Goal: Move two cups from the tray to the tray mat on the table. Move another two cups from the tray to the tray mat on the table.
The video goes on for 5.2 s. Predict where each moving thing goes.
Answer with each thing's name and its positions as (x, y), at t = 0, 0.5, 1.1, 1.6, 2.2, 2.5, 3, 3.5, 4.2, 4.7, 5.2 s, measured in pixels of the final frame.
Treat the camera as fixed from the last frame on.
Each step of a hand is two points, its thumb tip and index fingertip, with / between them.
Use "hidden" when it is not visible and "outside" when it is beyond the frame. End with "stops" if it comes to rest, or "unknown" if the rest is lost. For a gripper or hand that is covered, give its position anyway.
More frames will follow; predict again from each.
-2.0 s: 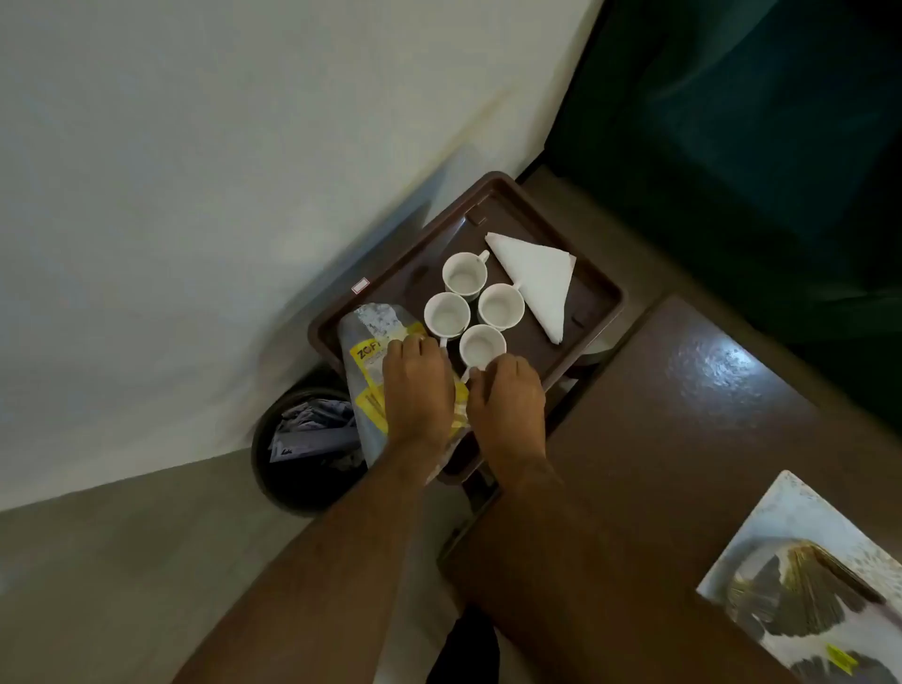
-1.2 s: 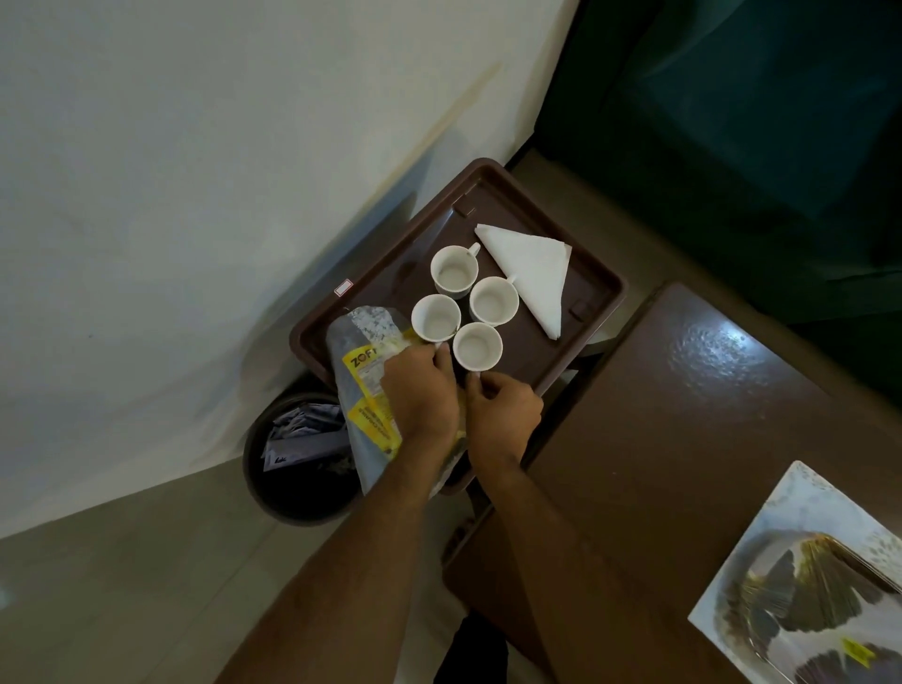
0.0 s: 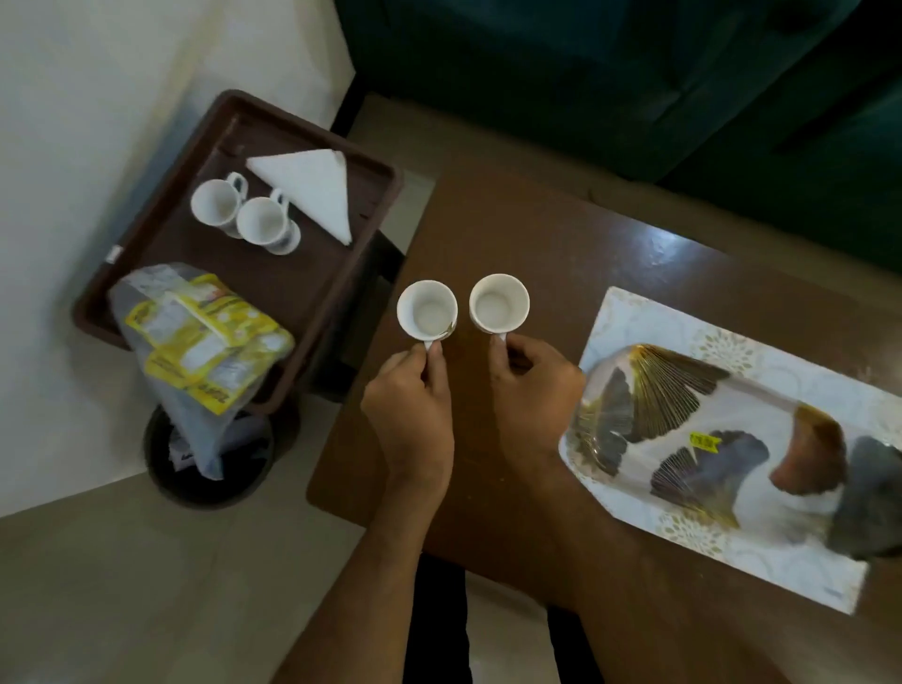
small white cup: (427, 310) (646, 414) (706, 462) (703, 471) stops
small white cup: (499, 305) (702, 416) (764, 477) (760, 489) stops
small white cup: (216, 205) (216, 205) (216, 205) (216, 205) (216, 205) (216, 205) (216, 205) (216, 205) (216, 205) (227, 194) (238, 227)
left hand: (430, 348)/(439, 369) (638, 445)/(635, 469) (692, 491)/(685, 507) (694, 498)/(686, 517) (697, 499)/(688, 506) (700, 498)/(687, 501) (688, 498)/(665, 489) (513, 409)/(480, 360) (278, 257)/(249, 224) (231, 212)/(235, 191) (238, 251)/(219, 201)
right hand: (502, 337)/(498, 343) (696, 444)/(684, 458) (752, 503)/(742, 511) (748, 513)/(740, 515) (740, 517)/(741, 522) (742, 517)/(741, 522) (755, 524)/(769, 521) (570, 405)/(618, 358) (318, 274)/(343, 214) (316, 246)/(278, 194) (316, 231)/(310, 218)

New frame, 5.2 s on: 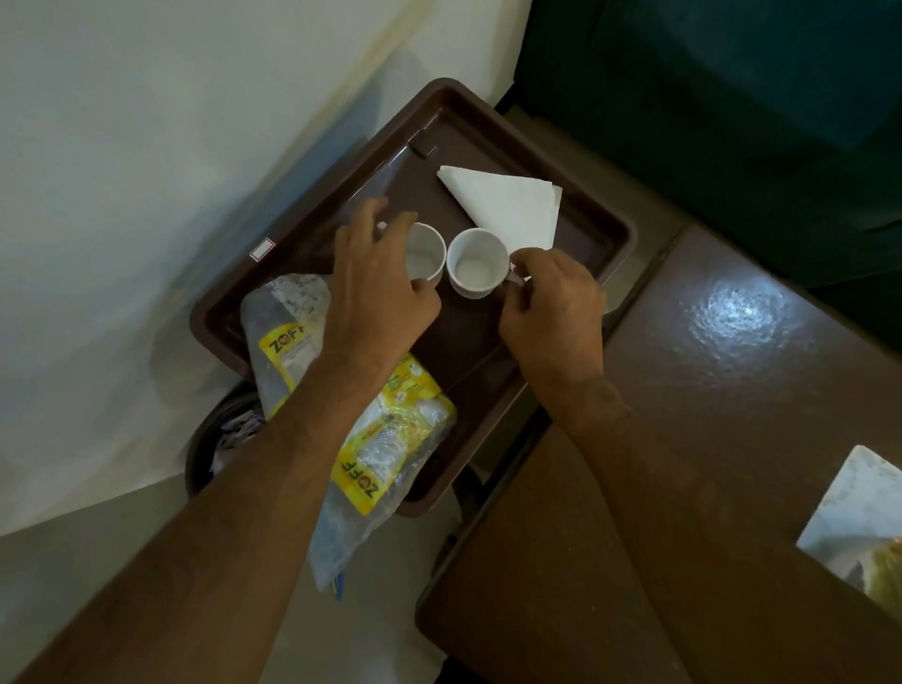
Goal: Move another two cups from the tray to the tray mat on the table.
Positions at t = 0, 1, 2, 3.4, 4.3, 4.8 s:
small white cup: (420, 252) (409, 252) (642, 383) outside outside outside
small white cup: (478, 262) (479, 268) (770, 415) outside outside outside
left hand: (415, 285)/(410, 215) (412, 280)/(413, 313) (637, 415)/(622, 441) outside outside outside
right hand: (520, 284)/(518, 265) (483, 297)/(480, 314) (730, 432)/(715, 439) outside outside outside

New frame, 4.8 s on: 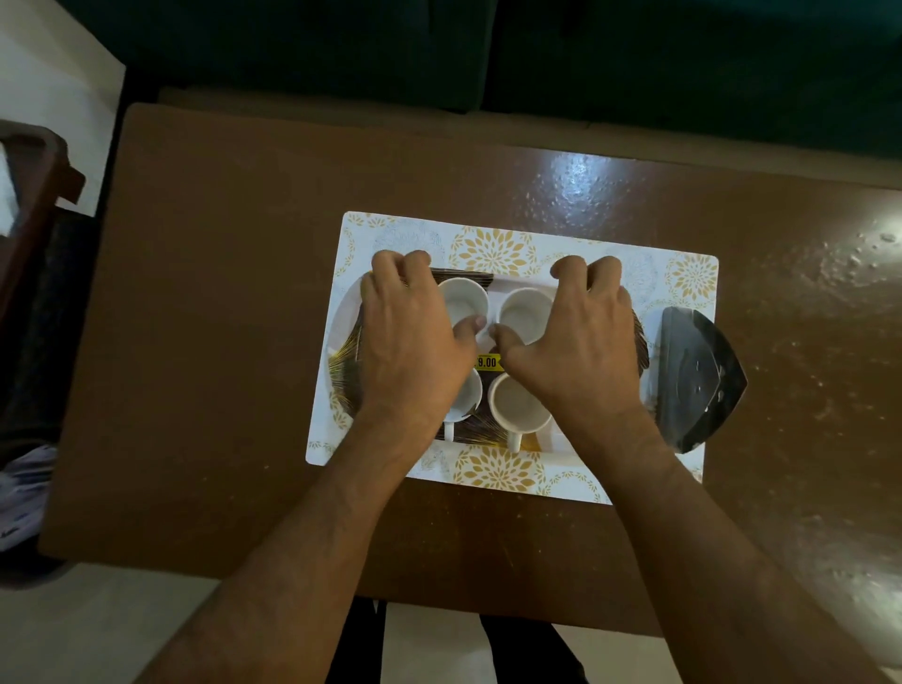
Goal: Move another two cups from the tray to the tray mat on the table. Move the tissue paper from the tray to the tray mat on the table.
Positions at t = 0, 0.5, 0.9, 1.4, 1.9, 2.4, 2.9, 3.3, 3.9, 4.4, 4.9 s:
left hand: (481, 311)/(426, 255) (483, 331)/(452, 247) (480, 328)/(452, 260) (478, 327)/(453, 259) (484, 325)/(455, 258) (483, 326)/(452, 260) (383, 285)/(331, 226) (131, 275)/(66, 229) outside outside outside
right hand: (497, 324)/(559, 275) (503, 341)/(548, 262) (511, 342)/(556, 267) (505, 337)/(559, 264) (503, 336)/(558, 265) (498, 338)/(555, 270) (404, 304)/(452, 234) (182, 303)/(190, 213) outside outside outside

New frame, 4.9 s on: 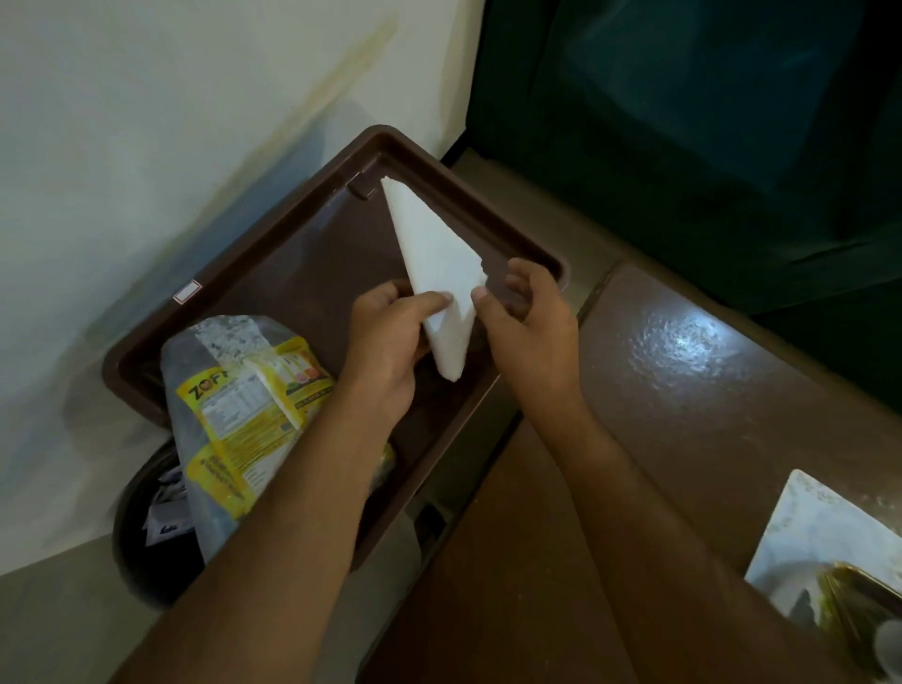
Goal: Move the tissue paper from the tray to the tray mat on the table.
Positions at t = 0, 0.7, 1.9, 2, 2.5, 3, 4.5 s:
folded white tissue paper: (440, 271) (520, 357) outside outside outside outside outside
left hand: (447, 299)/(442, 286) (491, 346)/(504, 340) outside outside outside outside outside
right hand: (478, 286)/(511, 256) (535, 349)/(553, 307) outside outside outside outside outside

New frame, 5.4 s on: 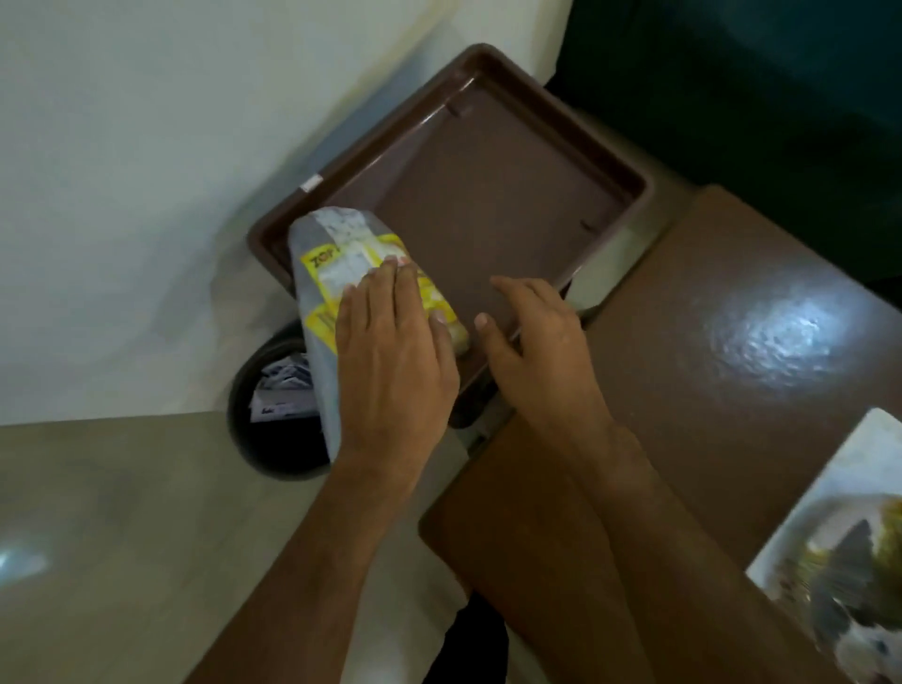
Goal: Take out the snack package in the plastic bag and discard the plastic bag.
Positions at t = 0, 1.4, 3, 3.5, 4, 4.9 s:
clear plastic zip bag: (338, 289) (475, 260) (497, 249) (422, 187) (444, 171) (508, 139)
yellow snack packets: (352, 282) (521, 276) (562, 260) (484, 234) (427, 216) (418, 227)
left hand: (425, 312)/(397, 272) (408, 258)/(412, 252) (437, 287)/(460, 274) unknown
right hand: (483, 318)/(498, 281) (530, 281)/(542, 253) (559, 255)/(590, 228) (527, 172)/(521, 173) (572, 180)/(568, 152) (603, 162)/(636, 113)

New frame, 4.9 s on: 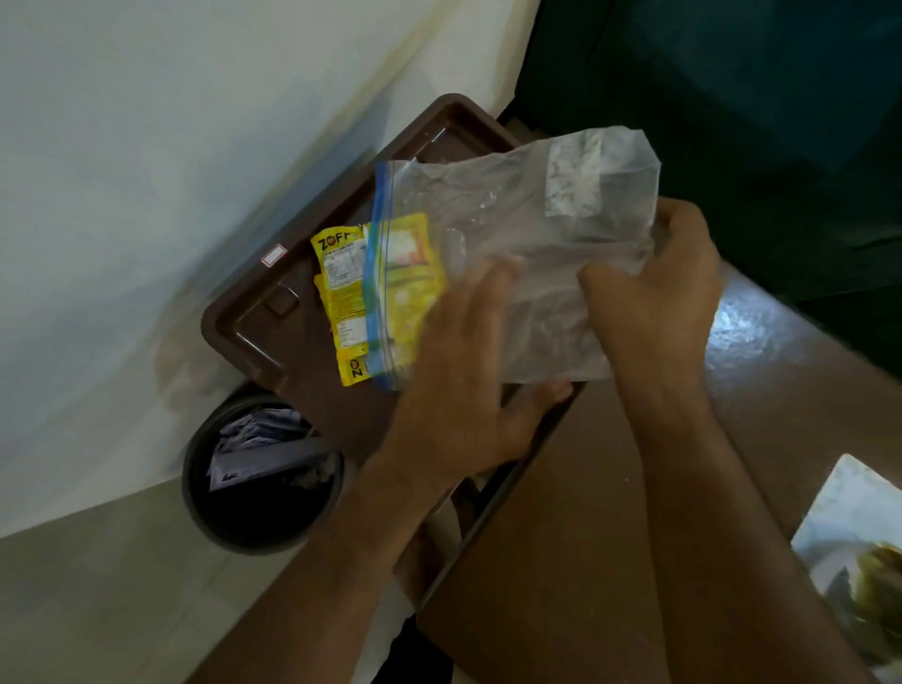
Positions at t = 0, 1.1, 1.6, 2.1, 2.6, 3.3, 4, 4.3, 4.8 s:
clear plastic zip bag: (514, 257) (512, 340) (514, 297) (556, 325) (510, 327) (382, 417) (204, 494) (233, 495) (240, 511)
left hand: (559, 374)/(505, 267) (390, 308)/(347, 289) (501, 342)/(442, 250) (558, 387)/(508, 348) (510, 351)/(505, 346) (322, 397)/(361, 393) (230, 503)/(236, 499) (245, 518)/(257, 505) (228, 522)/(248, 512)
right hand: (604, 260)/(636, 209) (638, 286)/(683, 237) (533, 353)/(598, 280) (618, 337)/(603, 259) (519, 392)/(533, 332) (416, 433)/(402, 411) (212, 505)/(204, 493) (242, 500)/(248, 467) (302, 506)/(296, 476)

